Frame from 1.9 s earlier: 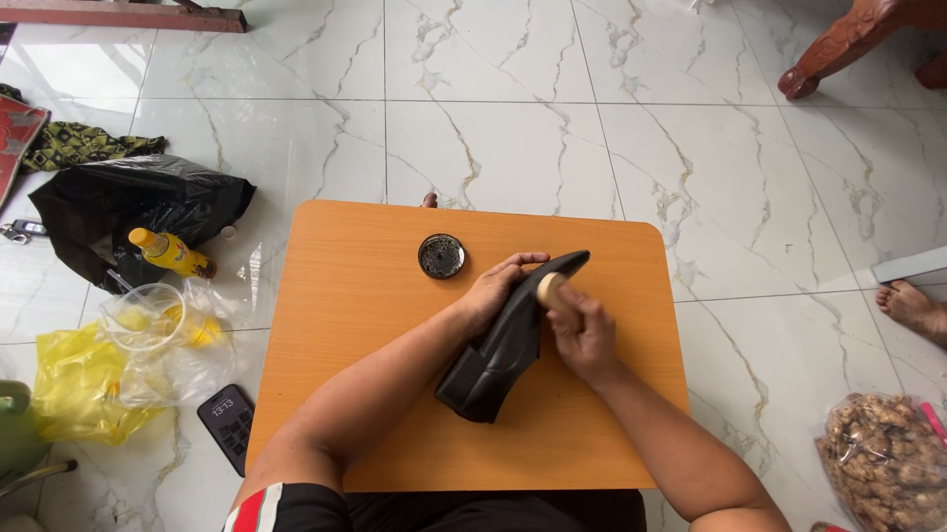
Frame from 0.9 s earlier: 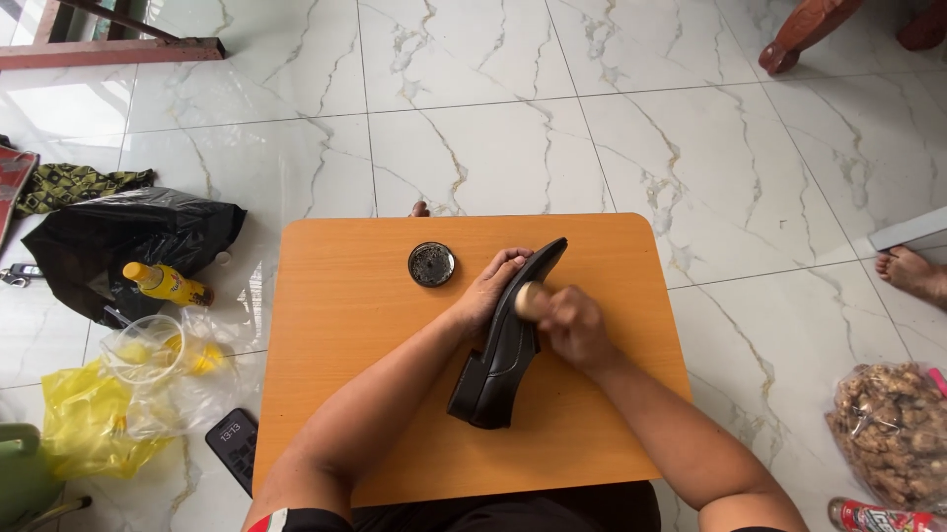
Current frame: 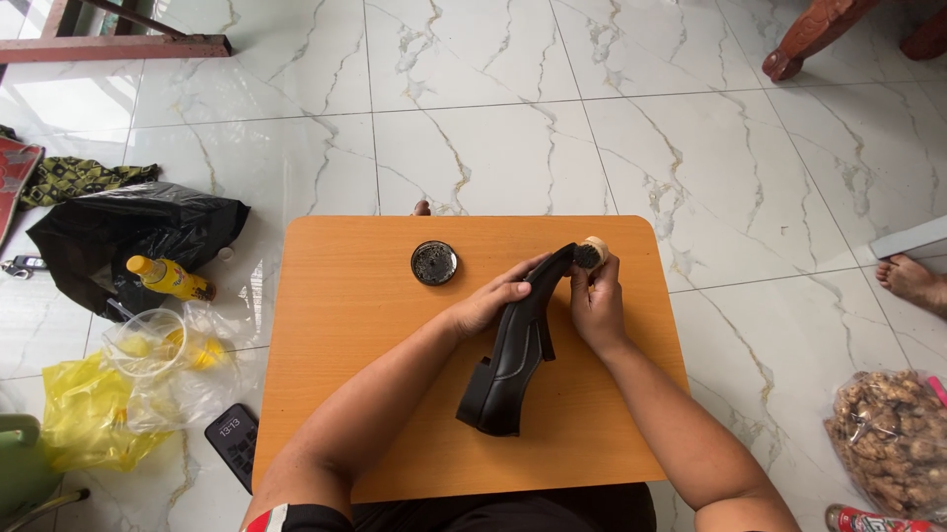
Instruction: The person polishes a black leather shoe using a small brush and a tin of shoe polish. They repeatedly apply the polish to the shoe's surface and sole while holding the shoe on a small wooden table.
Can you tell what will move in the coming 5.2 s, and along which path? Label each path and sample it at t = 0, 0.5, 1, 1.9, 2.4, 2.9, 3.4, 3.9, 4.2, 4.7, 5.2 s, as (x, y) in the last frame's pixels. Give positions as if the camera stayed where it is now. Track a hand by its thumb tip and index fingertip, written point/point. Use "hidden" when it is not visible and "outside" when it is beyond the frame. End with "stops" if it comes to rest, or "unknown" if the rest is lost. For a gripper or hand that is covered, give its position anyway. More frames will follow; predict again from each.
small wooden shoe brush: (590, 259) (590, 254) (590, 253) (585, 254) (583, 257) (574, 263) (553, 286) (584, 267) (571, 274) (536, 353) (552, 321)
left hand: (523, 287)/(544, 258) (521, 284)/(547, 264) (532, 289)/(547, 261) (524, 272)/(545, 263) (527, 271)/(544, 264) (526, 270)/(543, 261) (525, 265)/(540, 257) (525, 279)/(541, 275) (517, 278)/(533, 276) (510, 279)/(537, 282) (503, 280)/(536, 277)
right hand: (575, 265)/(584, 257) (578, 268)/(581, 250) (575, 270)/(581, 263) (576, 277)/(589, 233) (579, 278)/(590, 232) (574, 281)/(577, 237) (553, 303)/(553, 268) (577, 289)/(579, 259) (569, 306)/(566, 300) (553, 365)/(534, 334) (558, 349)/(543, 321)

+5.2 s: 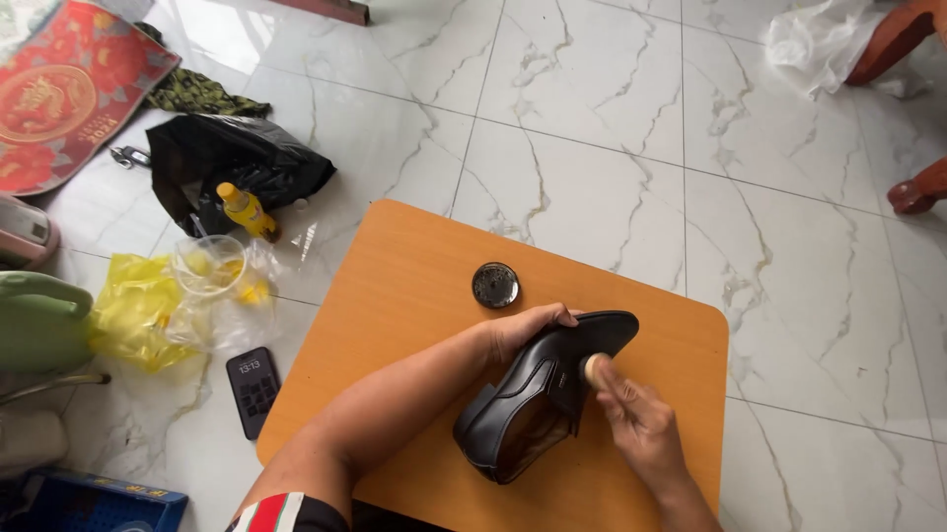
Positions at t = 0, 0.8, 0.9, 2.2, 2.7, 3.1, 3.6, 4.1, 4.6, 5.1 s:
small wooden shoe brush: (599, 374) (571, 409) (601, 386) (567, 383) (599, 380) (597, 387) (592, 387) (577, 382) (560, 384) (578, 368)
left hand: (565, 318)/(594, 327) (557, 302)/(568, 324) (558, 302)/(568, 323) (564, 311)/(571, 318) (574, 307)/(577, 318) (574, 306)/(574, 320) (572, 306)/(572, 317) (571, 306)/(575, 314) (579, 305)/(576, 320) (584, 304)/(577, 324)
right hand: (596, 403)/(590, 370) (581, 429)/(573, 404) (602, 406)/(602, 380) (577, 403)/(569, 377) (609, 387)/(594, 373) (605, 396)/(591, 381) (598, 390)/(584, 376) (586, 394)/(574, 377) (573, 401)/(564, 380) (586, 389)/(582, 364)

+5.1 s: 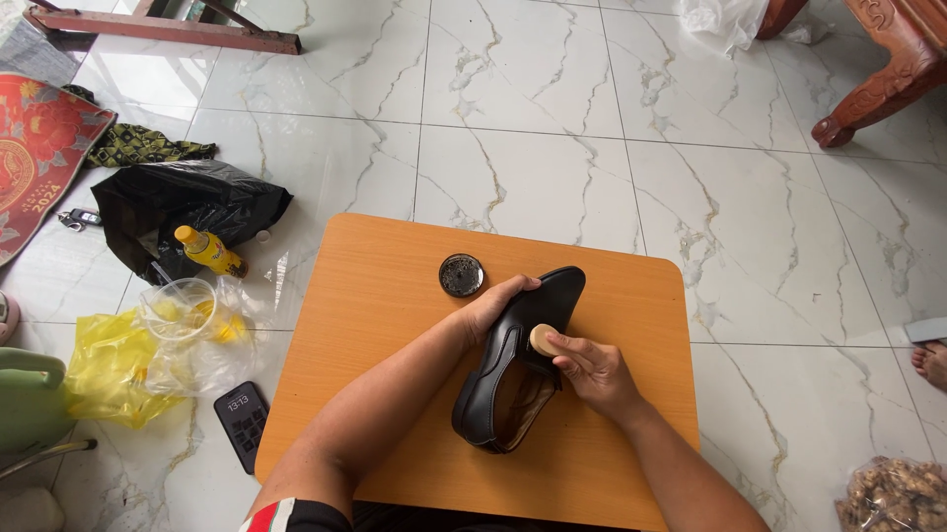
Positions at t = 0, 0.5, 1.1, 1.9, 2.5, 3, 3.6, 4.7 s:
small wooden shoe brush: (546, 341) (563, 337) (570, 345) (570, 355) (582, 342) (591, 348) (562, 323) (536, 375)
right hand: (557, 359)/(549, 337) (568, 353)/(559, 335) (581, 359)/(571, 342) (570, 361)/(561, 355) (577, 347)/(567, 341) (612, 337)/(594, 334) (565, 346)/(559, 330) (551, 390)/(540, 369)

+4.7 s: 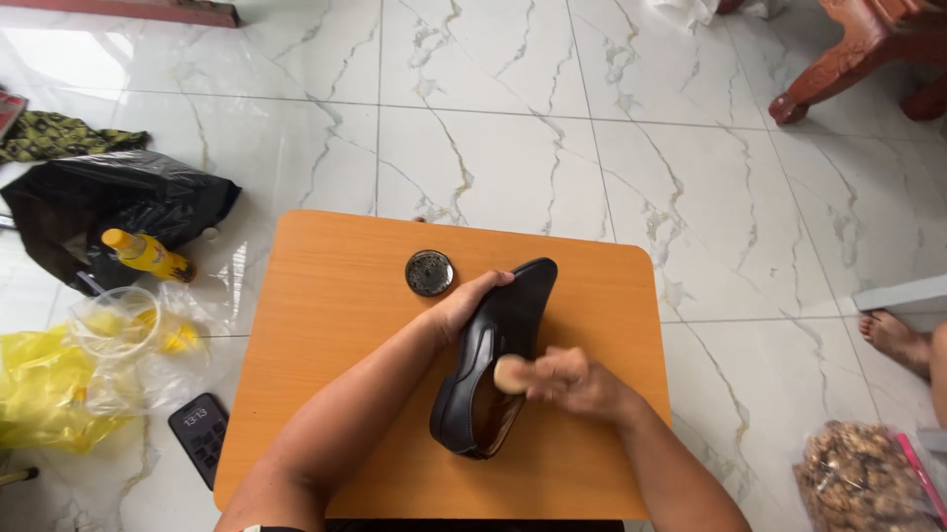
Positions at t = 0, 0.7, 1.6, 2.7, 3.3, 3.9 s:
small wooden shoe brush: (516, 375) (524, 348) (530, 352) (544, 323) (535, 337) (528, 368)
right hand: (533, 390)/(520, 369) (540, 368)/(523, 339) (544, 379)/(530, 350) (548, 350)/(532, 324) (546, 359)/(529, 330) (541, 379)/(521, 350)

